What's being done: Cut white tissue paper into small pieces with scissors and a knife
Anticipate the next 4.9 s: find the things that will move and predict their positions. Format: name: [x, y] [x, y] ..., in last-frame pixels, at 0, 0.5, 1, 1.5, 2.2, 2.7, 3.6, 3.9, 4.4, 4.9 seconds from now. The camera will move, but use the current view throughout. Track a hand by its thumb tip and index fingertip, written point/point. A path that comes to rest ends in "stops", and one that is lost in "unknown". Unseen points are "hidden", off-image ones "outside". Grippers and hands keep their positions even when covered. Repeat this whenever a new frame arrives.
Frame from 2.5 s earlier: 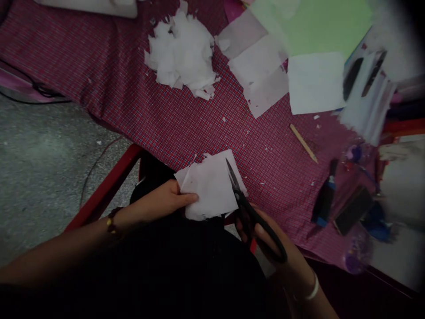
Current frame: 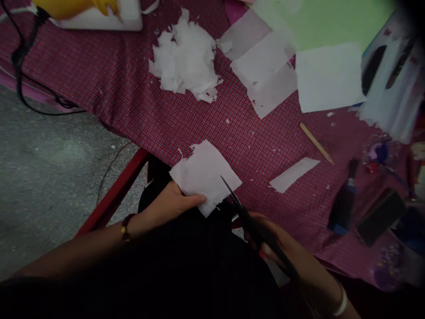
black scissors: [254, 227] [250, 224] [245, 221] [242, 215] [238, 204] [248, 205] [265, 208] [268, 209] [275, 225] [266, 215]
white tissue sheet: [205, 176] [206, 176] [207, 183] [205, 182] [205, 185] [202, 176] [226, 147] [225, 145] [231, 147] [227, 154]
left hand: [207, 195]/[203, 177] [204, 191]/[205, 187] [206, 197]/[209, 186] [204, 196]/[208, 190] [203, 200]/[208, 193] [207, 180]/[212, 180] [221, 160]/[220, 149] [208, 165]/[230, 151] [223, 160]/[227, 162] [222, 172]/[227, 174]
right hand: [259, 246]/[238, 220] [252, 241]/[239, 220] [248, 237]/[233, 216] [241, 226]/[232, 217] [238, 212]/[229, 207] unknown

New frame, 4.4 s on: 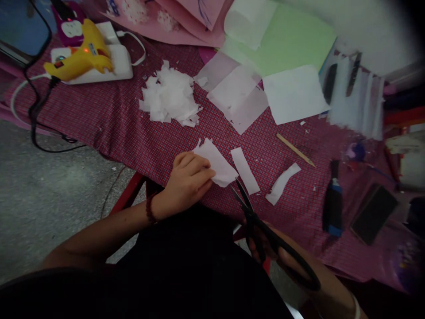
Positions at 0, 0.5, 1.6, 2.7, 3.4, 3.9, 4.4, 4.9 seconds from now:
black scissors: [264, 232] [252, 223] [247, 222] [237, 212] [253, 238] [263, 255] [256, 244] [257, 243]
white tissue sheet: [215, 163] [213, 170] [215, 183] [214, 188] [213, 183] [219, 187] stops
left hand: [210, 176]/[214, 177] [210, 186]/[215, 188] [213, 197]/[217, 198] [214, 204]/[218, 204] [216, 197]/[214, 200] [223, 203]/[225, 206] [222, 205]/[224, 207] [221, 207]/[224, 208]
right hand: [274, 246]/[251, 225] [251, 237]/[237, 217] [252, 233]/[237, 226] [237, 220]/[229, 214] unknown

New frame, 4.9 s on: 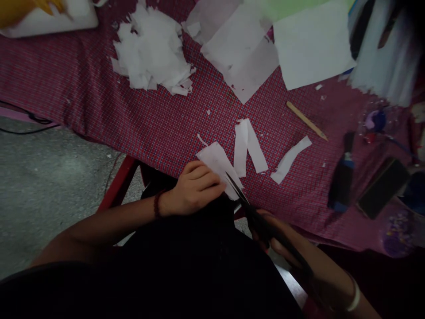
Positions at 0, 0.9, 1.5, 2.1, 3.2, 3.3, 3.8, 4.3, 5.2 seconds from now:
black scissors: [260, 223] [248, 215] [244, 206] [245, 204] [331, 86] [328, 89] [360, 82] stops
white tissue sheet: [220, 168] [217, 174] [214, 173] [212, 173] [248, 66] [251, 67] [260, 60] [270, 85] hidden
left hand: [221, 188]/[225, 189] [220, 195]/[225, 195] [221, 197]/[221, 198] [218, 195]/[220, 196] [275, 39]/[253, 48] [275, 37]/[253, 50] [278, 29]/[253, 47] [287, 70]/[282, 53] [234, 37]/outside
right hand: [268, 241]/[247, 219] [246, 225]/[235, 212] [236, 218]/[231, 201] [240, 220]/[228, 203] [338, 104]/[322, 80] [337, 104]/[321, 81] [266, 102]/[289, 61] [262, 90]/[256, 86] [286, 108]/[280, 97]

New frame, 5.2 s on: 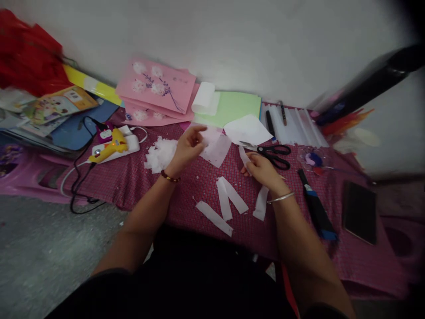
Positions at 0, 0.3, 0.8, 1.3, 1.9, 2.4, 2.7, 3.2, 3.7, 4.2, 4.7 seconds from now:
white tissue strip: [224, 199] [224, 199] [220, 176] [220, 165] [229, 170] [245, 167] [249, 168] [248, 167] [244, 160] [245, 167] [241, 158]
left hand: [203, 146]/[207, 131] [219, 170]/[227, 169] [219, 163]/[217, 162] [214, 153]/[213, 151] [223, 169]/[230, 165] [235, 175]/[239, 170] [239, 166]/[238, 169] [242, 176]/[242, 176] [233, 161]/[234, 165] [235, 171]/[239, 173] [211, 142]/[212, 150]
right hand: [246, 166]/[240, 161] [253, 156]/[249, 152] [232, 167]/[225, 167] [222, 180]/[216, 174] [229, 178]/[222, 172] [275, 153]/[270, 152] [269, 158]/[265, 157] [263, 159]/[261, 158] [261, 157]/[254, 166] [245, 166]/[245, 170] [255, 162]/[259, 166]

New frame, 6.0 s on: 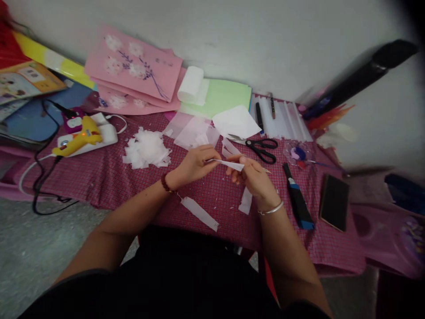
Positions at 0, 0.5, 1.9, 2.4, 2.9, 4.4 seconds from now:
white tissue strip: [231, 165] [220, 153] [219, 165] [222, 161] [220, 162] [234, 157]
left hand: [218, 159]/[218, 165] [203, 141]/[207, 141] [216, 166]/[222, 158] [218, 170]/[221, 155] [219, 163]/[218, 156] [194, 157]/[189, 159]
right hand: [239, 157]/[227, 163] [234, 167]/[232, 159] [220, 167]/[222, 168] [221, 166]/[223, 164] [223, 166]/[221, 169] [272, 147]/[272, 151]

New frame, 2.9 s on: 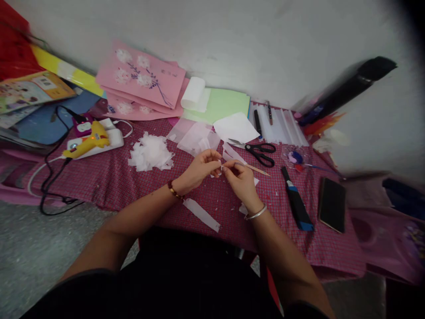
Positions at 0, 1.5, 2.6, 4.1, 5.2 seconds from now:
white tissue strip: [222, 165] [235, 160] [207, 154] stops
white tissue strip: [202, 214] [202, 214] [208, 217] [214, 168] [219, 169]
left hand: [221, 165]/[220, 159] [196, 160]/[192, 162] [202, 212]/[202, 216] [210, 170]/[207, 172] [214, 175]/[219, 177]
right hand: [224, 168]/[223, 171] [270, 151]/[271, 154] [222, 174]/[217, 174] [219, 174]/[220, 174] [220, 170]/[222, 170]

